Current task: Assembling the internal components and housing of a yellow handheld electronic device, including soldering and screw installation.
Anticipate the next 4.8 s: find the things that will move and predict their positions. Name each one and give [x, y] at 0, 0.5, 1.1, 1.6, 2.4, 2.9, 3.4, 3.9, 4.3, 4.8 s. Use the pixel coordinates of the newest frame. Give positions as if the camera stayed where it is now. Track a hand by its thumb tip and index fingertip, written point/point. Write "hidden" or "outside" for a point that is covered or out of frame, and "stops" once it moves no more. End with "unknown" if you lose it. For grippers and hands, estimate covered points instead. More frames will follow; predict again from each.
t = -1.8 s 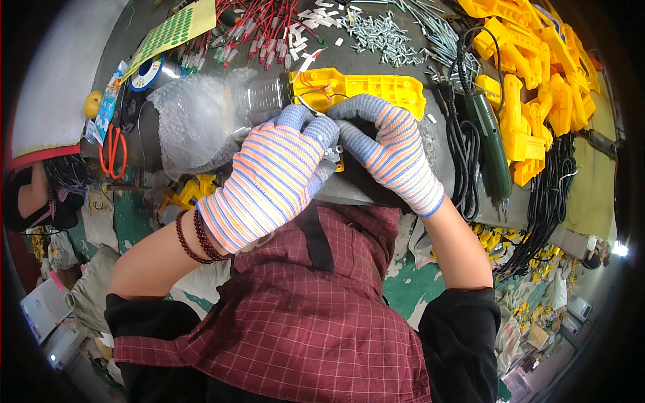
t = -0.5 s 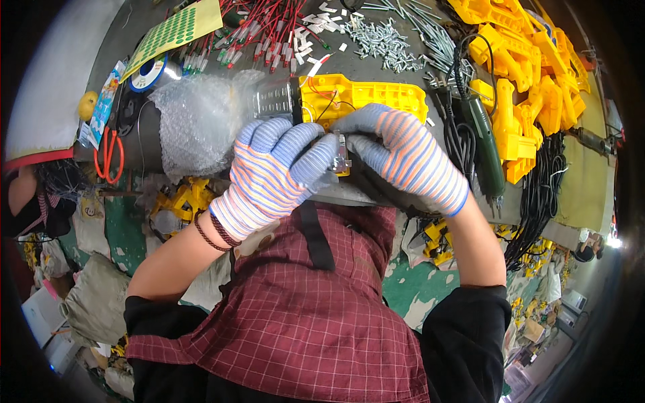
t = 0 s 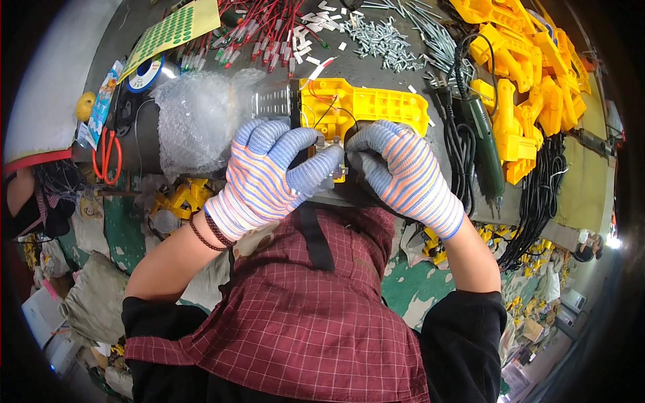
yellow handheld device assembly: [341, 107] [338, 108] [326, 105] stops
thin silver solder wire: hidden hidden hidden [227, 260] [256, 184] [276, 139] [300, 141] stops
black and orange soldering iron: hidden hidden outside outside outside [470, 23] [449, 113] [438, 91] [431, 85] [435, 94]
left hand: [316, 174]/[333, 154] [323, 186]/[319, 152] [210, 195]/[207, 190] [214, 219]/[217, 208] [245, 192]/[243, 176] [242, 146]/[242, 136] [259, 148]/[261, 137] [259, 149]/[266, 133] [262, 152]/[272, 137] [268, 155]/[282, 140]
right hand: [359, 158]/[357, 148] [355, 168]/[358, 150] [313, 251]/[306, 237] [264, 280]/[260, 252] [392, 60]/[396, 40] [513, 46]/[497, 37] [495, 99]/[488, 95] [472, 78]/[470, 69] [463, 70]/[459, 61] [474, 80]/[472, 70]

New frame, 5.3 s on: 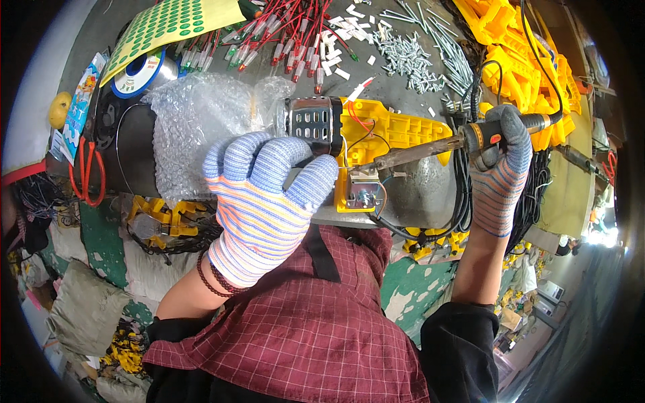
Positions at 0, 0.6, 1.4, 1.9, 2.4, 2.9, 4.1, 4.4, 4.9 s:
thin silver solder wire: [345, 168] [350, 168] [238, 154] [253, 169] [257, 167] [260, 168] stops
black and orange soldering iron: [472, 137] [472, 139] [475, 145] [474, 150] [481, 155] [471, 148] [474, 150] [472, 150] [484, 156]
left hand: [305, 180]/[325, 169] [312, 178]/[325, 160] [374, 99]/[374, 92] [356, 145]/[373, 134] [351, 144]/[377, 133] [352, 146]/[376, 131] [356, 140]/[380, 130] [351, 143]/[375, 131] [350, 143]/[375, 132]
right hand: [505, 122]/[502, 113] [508, 123]/[502, 115] [509, 127]/[502, 123] [510, 131]/[503, 126] [520, 142]/[512, 135] [507, 136]/[499, 129] [511, 140]/[504, 134] [517, 138]/[507, 131] [522, 148]/[513, 141]

